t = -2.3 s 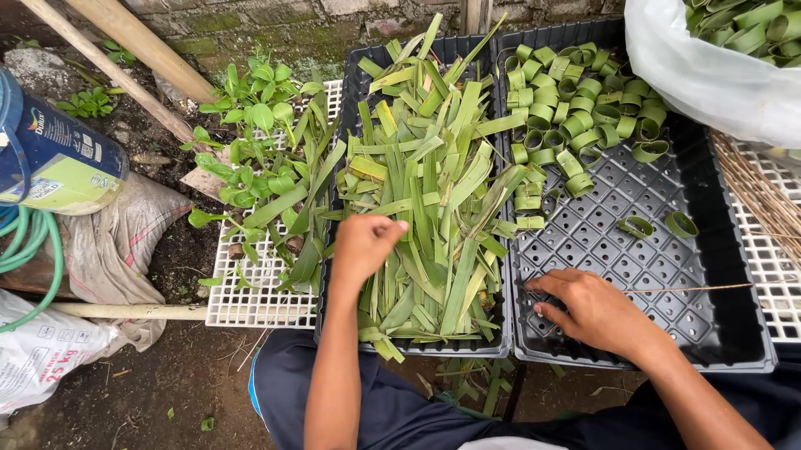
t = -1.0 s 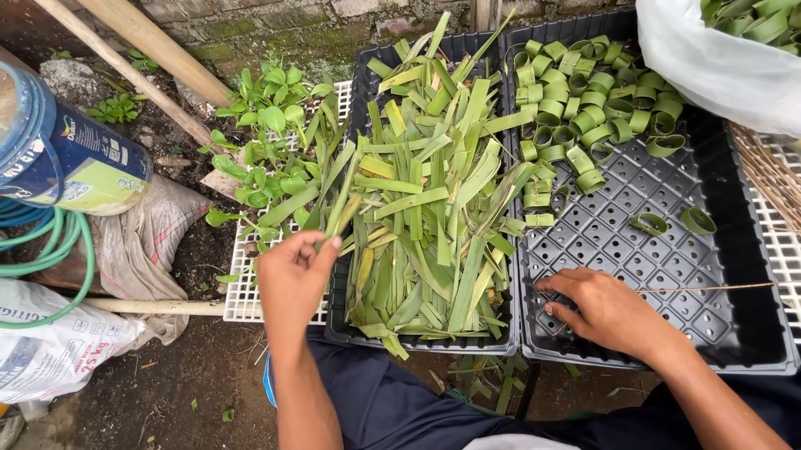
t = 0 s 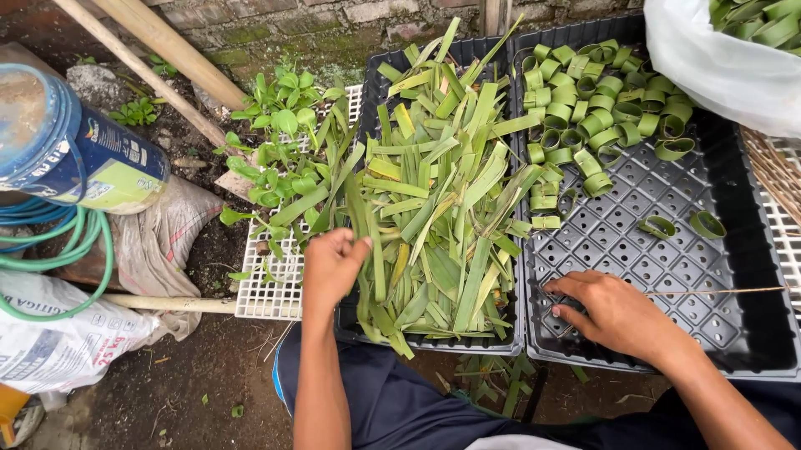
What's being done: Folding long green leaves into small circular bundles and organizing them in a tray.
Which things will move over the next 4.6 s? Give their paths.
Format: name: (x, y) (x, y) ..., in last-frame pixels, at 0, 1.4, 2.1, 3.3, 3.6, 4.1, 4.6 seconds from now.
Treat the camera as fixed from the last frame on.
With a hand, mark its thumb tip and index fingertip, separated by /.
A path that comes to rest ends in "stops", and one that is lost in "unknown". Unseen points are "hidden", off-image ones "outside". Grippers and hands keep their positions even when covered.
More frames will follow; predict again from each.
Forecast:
left hand: (369, 241)/(356, 264) (374, 221)/(341, 245) (406, 224)/(395, 181) (513, 274)/(516, 268) (465, 240)/(476, 243) (348, 248)/(352, 250) (413, 265)/(376, 267)
right hand: (552, 309)/(546, 287) (552, 306)/(544, 286) (551, 306)/(544, 285) (560, 259)/(552, 266) (564, 267)/(555, 235) (549, 282)/(540, 265) (543, 289)/(534, 273)

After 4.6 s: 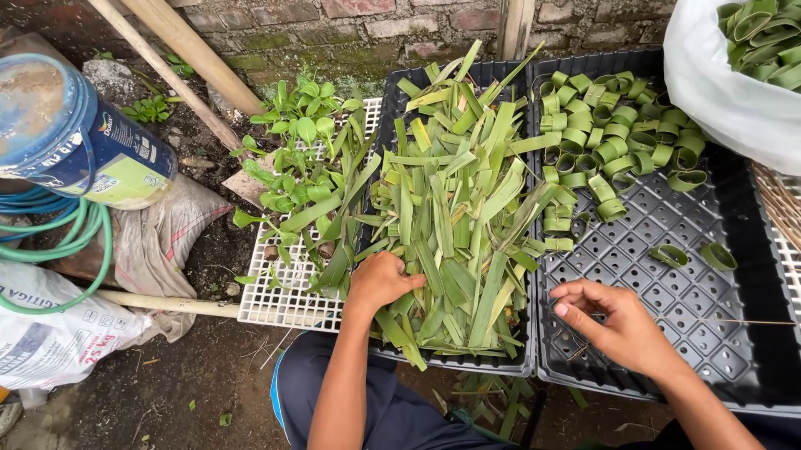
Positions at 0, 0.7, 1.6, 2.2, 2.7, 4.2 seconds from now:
broad green leaf strip: hidden hidden (411, 276) (521, 278) (530, 284) (533, 274)
left hand: (426, 280)/(390, 280) (398, 293)/(396, 298) (395, 251)/(390, 227) (530, 272)/(525, 228) (532, 272)/(526, 253) (528, 278)/(535, 280)
right hand: (559, 312)/(549, 296) (560, 315)/(551, 299) (558, 317)/(548, 301) (532, 300)/(539, 300) (536, 302)/(527, 289) (548, 301)/(535, 285)

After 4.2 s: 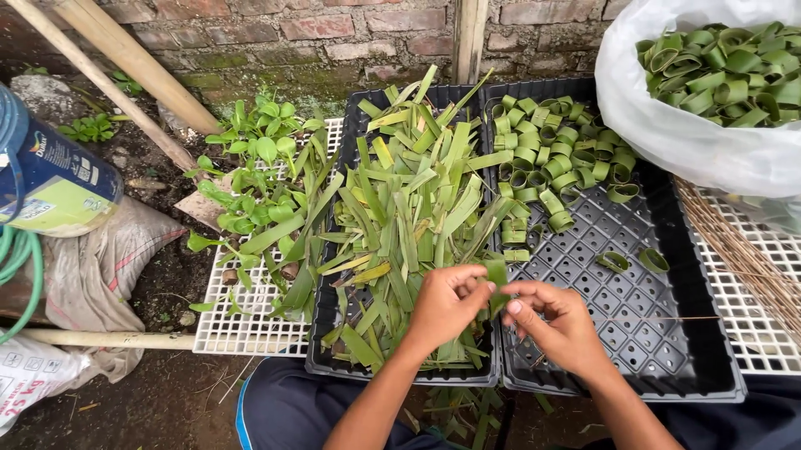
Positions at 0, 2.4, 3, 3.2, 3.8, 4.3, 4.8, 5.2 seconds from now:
broad green leaf strip: (496, 283) (438, 247) (438, 247) (438, 247) (438, 247) (438, 247) (438, 247) hidden
long green leaf strip: hidden (360, 211) (364, 203) (365, 200) (371, 191) hidden hidden hidden
handful of green leaf strips: hidden hidden hidden hidden hidden (393, 214) (392, 199) (384, 161)
left hand: (491, 286)/(498, 288) (337, 249)/(330, 235) (375, 215)/(374, 205) (389, 198)/(373, 190) (366, 157)/(359, 159) (377, 266)/(404, 194) (349, 196)/(387, 184) (314, 153)/(329, 162)

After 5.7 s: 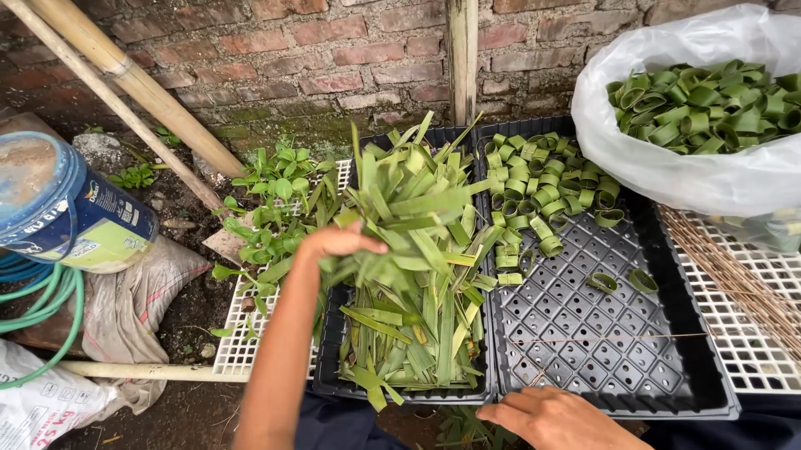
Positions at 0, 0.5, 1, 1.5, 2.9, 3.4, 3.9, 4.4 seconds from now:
green leaf strip rolled into a ring: hidden hidden hidden hidden hidden (386, 258) (397, 267) (471, 314)
left hand: (384, 254)/(360, 221) (378, 282)/(371, 266) (396, 284)/(416, 280) (403, 271)/(405, 261) (414, 280)/(408, 272) (386, 248)/(381, 240) (398, 255)/(394, 247) (470, 301)/(471, 305)
right hand: outside/(477, 415) (484, 447)/(471, 412) (475, 437)/(464, 400) (468, 435)/(460, 404) (480, 426)/(468, 392) (476, 424)/(467, 390) (480, 422)/(467, 387) (484, 344)/(473, 340)

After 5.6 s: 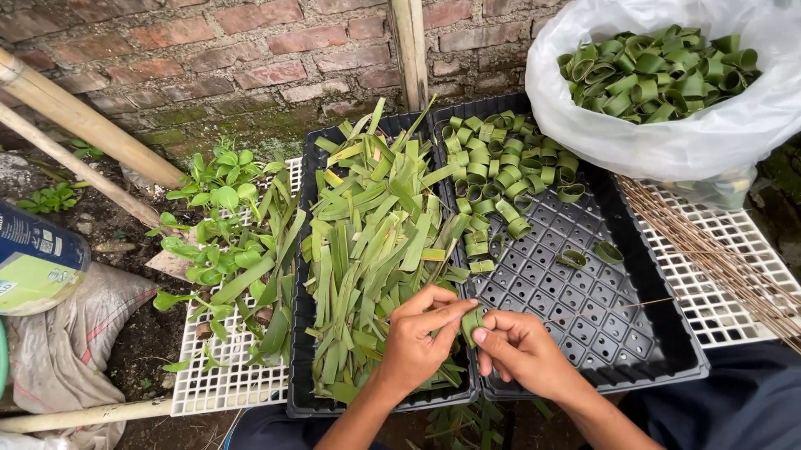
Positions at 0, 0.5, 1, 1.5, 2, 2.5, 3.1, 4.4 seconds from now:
green leaf strip rolled into a ring: (472, 325) (485, 333) (480, 335) (481, 312) (490, 303) (468, 284) (482, 298) (486, 303)
thin brown stick: (632, 305) (632, 305) (632, 305) (632, 305) (632, 305) (628, 336) (629, 341) (600, 295)
left hand: (464, 313)/(474, 299) (468, 328)/(487, 319) (465, 324)/(480, 321) (476, 332)/(475, 323) (494, 320)/(494, 305) (468, 293)/(476, 285) (486, 311)/(488, 291) (486, 315)/(492, 300)
right hand: (473, 333)/(481, 356) (480, 338)/(490, 355) (488, 346)/(473, 352) (486, 329)/(481, 336) (491, 317)/(487, 314) (515, 331)/(513, 334) (506, 317)/(502, 310) (499, 322)/(499, 297)

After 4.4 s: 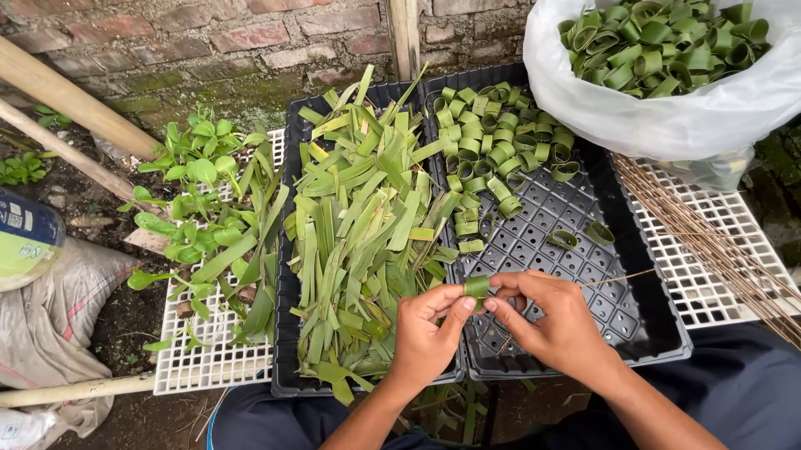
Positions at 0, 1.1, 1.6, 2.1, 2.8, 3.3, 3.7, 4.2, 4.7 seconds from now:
green leaf strip rolled into a ring: (476, 289) (477, 306) (479, 299) (480, 295) (480, 296) (471, 294) (463, 296) (475, 282) hidden
thin brown stick: (595, 283) (590, 274) (595, 276) (598, 285) (604, 282) (606, 314) (623, 301) (642, 287) (598, 252)
left hand: (475, 302)/(481, 286) (476, 314)/(480, 308) (473, 308)/(477, 295) (472, 306)/(484, 291) (474, 306)/(485, 296) (471, 305)/(477, 298) (460, 305)/(470, 302) (454, 292)/(457, 267) (421, 275)/(410, 253)
right hand: (489, 308)/(489, 282) (483, 311)/(479, 306) (491, 307)/(484, 295) (493, 305)/(493, 306) (489, 308)/(488, 304) (496, 309)/(486, 298) (496, 321)/(483, 310) (536, 277)/(529, 274) (509, 310)/(502, 311)

